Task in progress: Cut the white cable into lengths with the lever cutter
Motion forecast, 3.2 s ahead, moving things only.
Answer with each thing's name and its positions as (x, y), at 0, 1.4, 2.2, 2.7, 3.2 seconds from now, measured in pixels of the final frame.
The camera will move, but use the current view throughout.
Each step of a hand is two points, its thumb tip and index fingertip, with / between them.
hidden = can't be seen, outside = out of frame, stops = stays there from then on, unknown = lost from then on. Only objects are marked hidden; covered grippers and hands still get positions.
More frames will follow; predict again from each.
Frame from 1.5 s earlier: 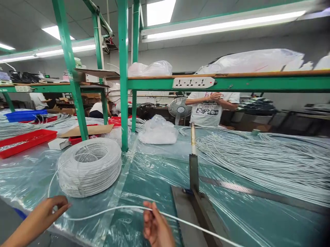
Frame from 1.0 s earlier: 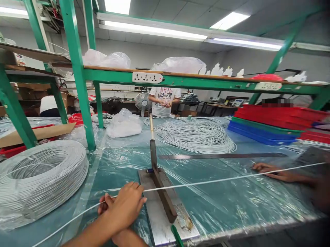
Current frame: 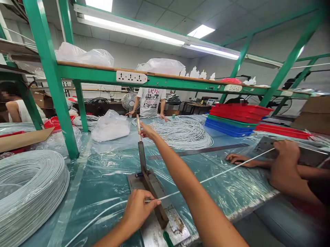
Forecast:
white cable: (150, 201) (144, 198) (141, 194) outside hidden
cutter lever with brass-coloured handle: (140, 134) (186, 213) (159, 155) (149, 135) (138, 133)
left hand: (158, 200)/(155, 204) (152, 194)/(146, 200) (151, 189)/(144, 199) (157, 224)/(158, 218) unknown
right hand: (138, 123)/(137, 128) (185, 229)/(184, 226) unknown

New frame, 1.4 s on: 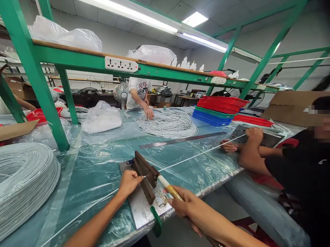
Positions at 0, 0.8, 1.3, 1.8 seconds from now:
white cable: (135, 180) (132, 177) (57, 235) hidden
cutter lever with brass-coloured handle: (169, 187) (148, 142) (139, 123) (129, 123)
left hand: (142, 176)/(137, 182) (140, 172)/(134, 181) (144, 198)/(146, 195) unknown

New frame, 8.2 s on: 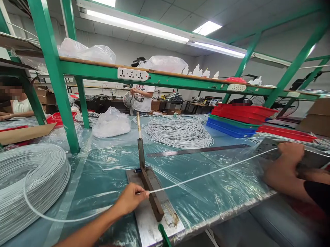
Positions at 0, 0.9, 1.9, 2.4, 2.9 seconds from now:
cutter lever with brass-coloured handle: (140, 132) (143, 130) (180, 204) (180, 206) (181, 215)
left hand: (149, 191)/(147, 201) (149, 193)/(148, 198) (152, 187)/(144, 192) (153, 187)/(144, 191) (151, 184)/(141, 191)

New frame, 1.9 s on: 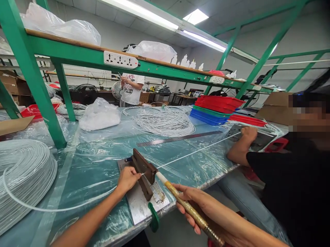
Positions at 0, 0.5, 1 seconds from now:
cutter lever with brass-coloured handle: (168, 184) (168, 186) (168, 193)
right hand: (179, 194)/(167, 185) (170, 201)/(167, 197) (172, 212)/(166, 193)

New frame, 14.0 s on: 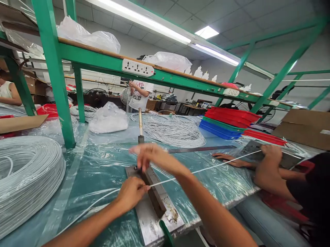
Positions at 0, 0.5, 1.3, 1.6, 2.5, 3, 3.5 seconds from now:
white cable: (142, 187) (142, 188) (144, 189) (145, 190) (144, 185) (131, 201) (124, 189)
cutter lever with brass-coloured handle: (141, 128) (141, 128) (177, 163) (185, 195) (187, 213) (155, 127) (141, 130)
left hand: (149, 186)/(148, 195) (145, 187)/(148, 192) (151, 187)/(144, 191) (151, 188)/(144, 191) (154, 182)/(144, 188) (142, 194)/(141, 206) (131, 175)/(134, 187)
right hand: (132, 151)/(131, 156) (139, 110)/(137, 116) (192, 152)/(197, 163) (210, 218)/(190, 204) (193, 243)/(184, 224) (170, 105)/(153, 115) (139, 134)/(137, 131)

